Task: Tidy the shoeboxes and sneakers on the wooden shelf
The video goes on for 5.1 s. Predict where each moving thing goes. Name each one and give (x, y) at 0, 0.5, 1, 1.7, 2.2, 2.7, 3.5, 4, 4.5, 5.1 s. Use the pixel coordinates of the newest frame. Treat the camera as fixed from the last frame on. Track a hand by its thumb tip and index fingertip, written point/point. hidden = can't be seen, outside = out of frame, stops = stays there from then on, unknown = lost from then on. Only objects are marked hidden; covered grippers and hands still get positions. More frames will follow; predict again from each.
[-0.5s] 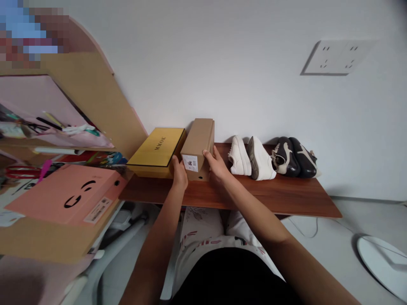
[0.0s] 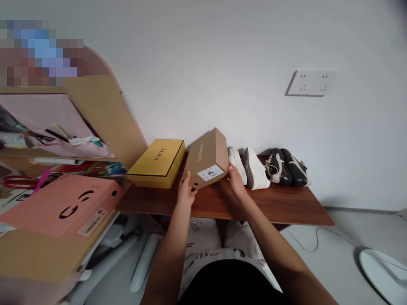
left hand: (190, 171)/(190, 173) (189, 167)/(183, 166) (189, 168)/(184, 168) (240, 181)/(231, 174) (242, 179)/(239, 172) (241, 184)/(243, 175) (278, 179)/(275, 169) (287, 183)/(281, 175) (284, 185)/(284, 177) (259, 193)/(261, 190)

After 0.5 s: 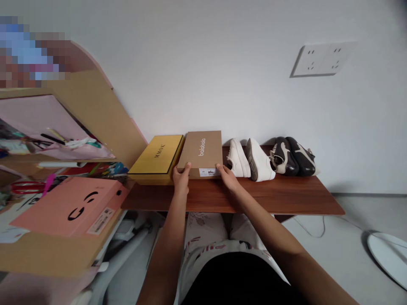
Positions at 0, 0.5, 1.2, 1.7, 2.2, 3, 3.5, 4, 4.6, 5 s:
left hand: (189, 163)/(183, 162) (190, 164)/(185, 164) (243, 174)/(233, 168) (246, 172)/(242, 165) (245, 176)/(246, 168) (283, 169)/(280, 159) (292, 173)/(286, 165) (289, 175)/(289, 167) (264, 186)/(265, 183) (157, 174)/(160, 180)

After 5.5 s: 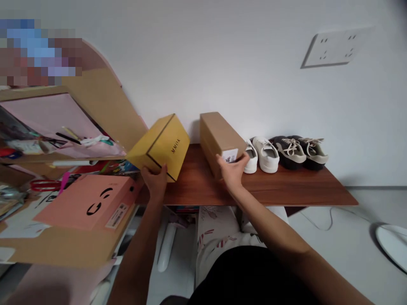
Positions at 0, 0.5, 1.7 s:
yellow shoebox: (162, 148) (174, 155) (181, 152)
brown cardboard shoebox: (221, 142) (221, 153) (218, 150)
left hand: (166, 166)/(156, 167) (179, 182)/(179, 182) (246, 158)/(248, 161)
right hand: (219, 155)/(240, 151) (210, 173)/(207, 168) (285, 161)/(279, 163)

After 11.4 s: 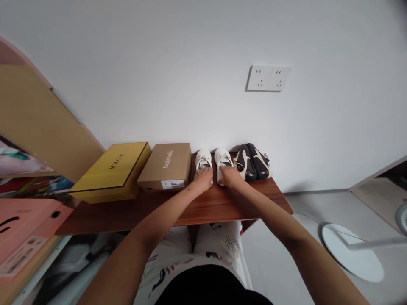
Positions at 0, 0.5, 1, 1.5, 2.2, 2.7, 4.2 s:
left hand: (209, 185)/(211, 175) (226, 180)/(226, 167) (252, 181)/(248, 173) (252, 179)/(254, 172) (205, 192)/(208, 191) (97, 188)/(98, 193) (138, 198)/(134, 192)
right hand: (220, 183)/(220, 174) (248, 168)/(252, 162) (260, 173)/(264, 169) (261, 177)/(261, 171) (220, 184)/(222, 181) (169, 178)/(172, 185) (195, 194)/(197, 181)

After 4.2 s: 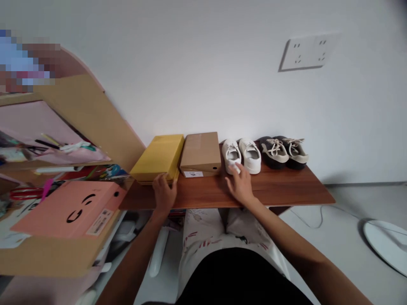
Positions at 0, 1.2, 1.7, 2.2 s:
black sneaker with cream stripe: (273, 152) (273, 152) (280, 146) (281, 149)
black sneaker with cream stripe: (294, 152) (297, 148) (301, 143) (297, 147)
left hand: (178, 180)/(174, 174) (259, 170)/(253, 157) (280, 149)/(281, 150) (285, 160)/(275, 153)
right hand: (227, 178)/(228, 166) (290, 162)/(294, 160) (316, 153)/(312, 153) (311, 154)/(308, 156)

